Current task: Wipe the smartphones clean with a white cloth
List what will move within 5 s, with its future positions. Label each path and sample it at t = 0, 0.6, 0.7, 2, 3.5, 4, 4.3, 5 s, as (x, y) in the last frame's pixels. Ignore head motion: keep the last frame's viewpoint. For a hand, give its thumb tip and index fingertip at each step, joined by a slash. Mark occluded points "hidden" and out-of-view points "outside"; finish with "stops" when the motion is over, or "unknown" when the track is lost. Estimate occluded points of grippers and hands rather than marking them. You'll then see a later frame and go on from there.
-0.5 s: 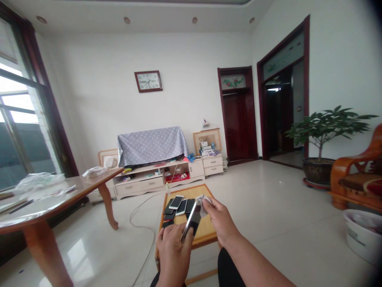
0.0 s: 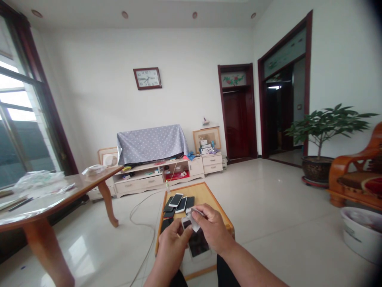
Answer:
white smartphone: (195, 238) (186, 229) (186, 228) (189, 223) (189, 222) (190, 226) (192, 222) (194, 220)
white cloth: (194, 218) (190, 224) (193, 218) (202, 214) (199, 216) (198, 218) (211, 203) (205, 209)
left hand: (192, 226)/(190, 229) (186, 230)/(188, 234) (186, 231)/(188, 231) (187, 226)/(187, 223) (182, 221)/(183, 219) (186, 226)/(185, 219) (187, 221)/(184, 222) (190, 220)/(189, 218)
right hand: (195, 210)/(191, 210) (189, 222)/(189, 225) (193, 217)/(193, 221) (198, 210)/(197, 214) (195, 220)/(191, 219) (195, 223)/(193, 225) (209, 204)/(206, 203) (203, 208)/(203, 211)

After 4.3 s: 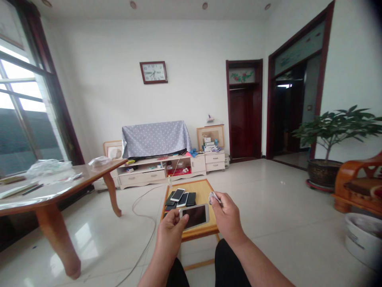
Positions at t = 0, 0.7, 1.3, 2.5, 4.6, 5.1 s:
white cloth: (214, 199) (208, 204) (210, 207) (210, 205) (203, 206) (194, 212)
left hand: (189, 215)/(187, 216) (192, 214)/(191, 212) (194, 221)/(196, 217) (185, 211)/(185, 211) unknown
right hand: (212, 199)/(209, 198) (206, 203)/(205, 206) (206, 203)/(207, 209) (207, 203)/(206, 205) (200, 203)/(204, 202) (194, 209)/(196, 215)

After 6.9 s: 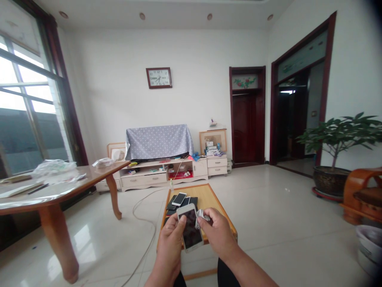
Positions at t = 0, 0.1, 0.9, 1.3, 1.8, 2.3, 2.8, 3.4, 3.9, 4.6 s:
white smartphone: (190, 227) (190, 227) (197, 234) (191, 222) (186, 215) (177, 207) (186, 208) (192, 208) (198, 206) (202, 204)
white cloth: (201, 217) (201, 217) (199, 214) (195, 225) (191, 220) (192, 226) (194, 218) (199, 218) hidden hidden
left hand: (187, 216)/(189, 211) (186, 215)/(189, 210) (192, 218)/(195, 215) (188, 211)/(191, 214) (182, 208)/(184, 211) (173, 211)/(172, 207) (185, 215)/(183, 216) (192, 214)/(192, 215) (200, 211)/(199, 210) (200, 214)/(200, 216)
right hand: (200, 219)/(201, 221) (201, 217)/(200, 218) (198, 214)/(203, 206) (197, 224)/(197, 223) (192, 220)/(194, 222) (191, 212)/(190, 217) (192, 207)/(191, 213) (194, 210)/(196, 211) (196, 209)/(199, 207) (202, 209)/(205, 206)

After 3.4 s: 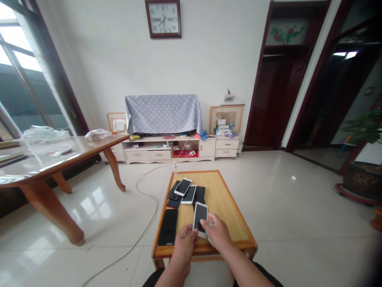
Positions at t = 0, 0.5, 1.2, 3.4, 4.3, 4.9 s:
white smartphone: (201, 219) (209, 214) (214, 208) (215, 178) stops
white cloth: (210, 232) hidden hidden (209, 188) (203, 196) (209, 202)
left hand: (201, 230)/(199, 227) (213, 226)/(211, 220) (211, 227)/(210, 225) unknown
right hand: (203, 219)/(206, 218) (205, 215)/(210, 212) (213, 212)/(217, 207) (210, 181)/(209, 183) (200, 190)/(202, 191) (205, 192)/(208, 196)

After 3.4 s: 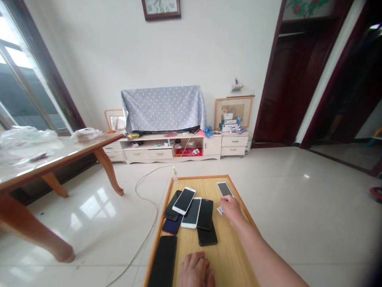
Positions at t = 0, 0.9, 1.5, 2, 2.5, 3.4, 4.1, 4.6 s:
white cloth: (220, 210) (212, 225) (225, 249) outside outside outside outside outside
black smartphone: (205, 214) (204, 215) (209, 228) (196, 253) (201, 262) (203, 261) (196, 255) (202, 261)
right hand: (222, 199)/(220, 201) (208, 213)/(211, 216) (217, 231)/(222, 235) (218, 266)/(214, 261) outside/(213, 277) outside outside outside

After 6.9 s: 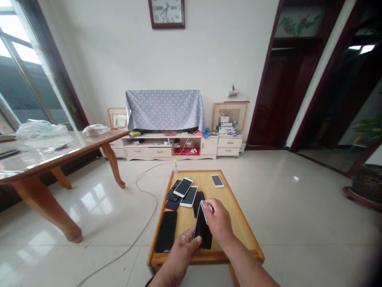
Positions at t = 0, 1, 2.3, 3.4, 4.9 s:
white cloth: (207, 207) (201, 215) (210, 209) (197, 238) outside
black smartphone: (203, 226) (193, 215) (205, 229) (200, 226) outside
left hand: (202, 237)/(205, 226) (187, 226)/(193, 222) (203, 239)/(208, 231) (192, 242)/(196, 234) outside
right hand: (205, 208)/(203, 208) (203, 215)/(201, 216) (209, 205)/(208, 205) (204, 231)/(198, 228) outside

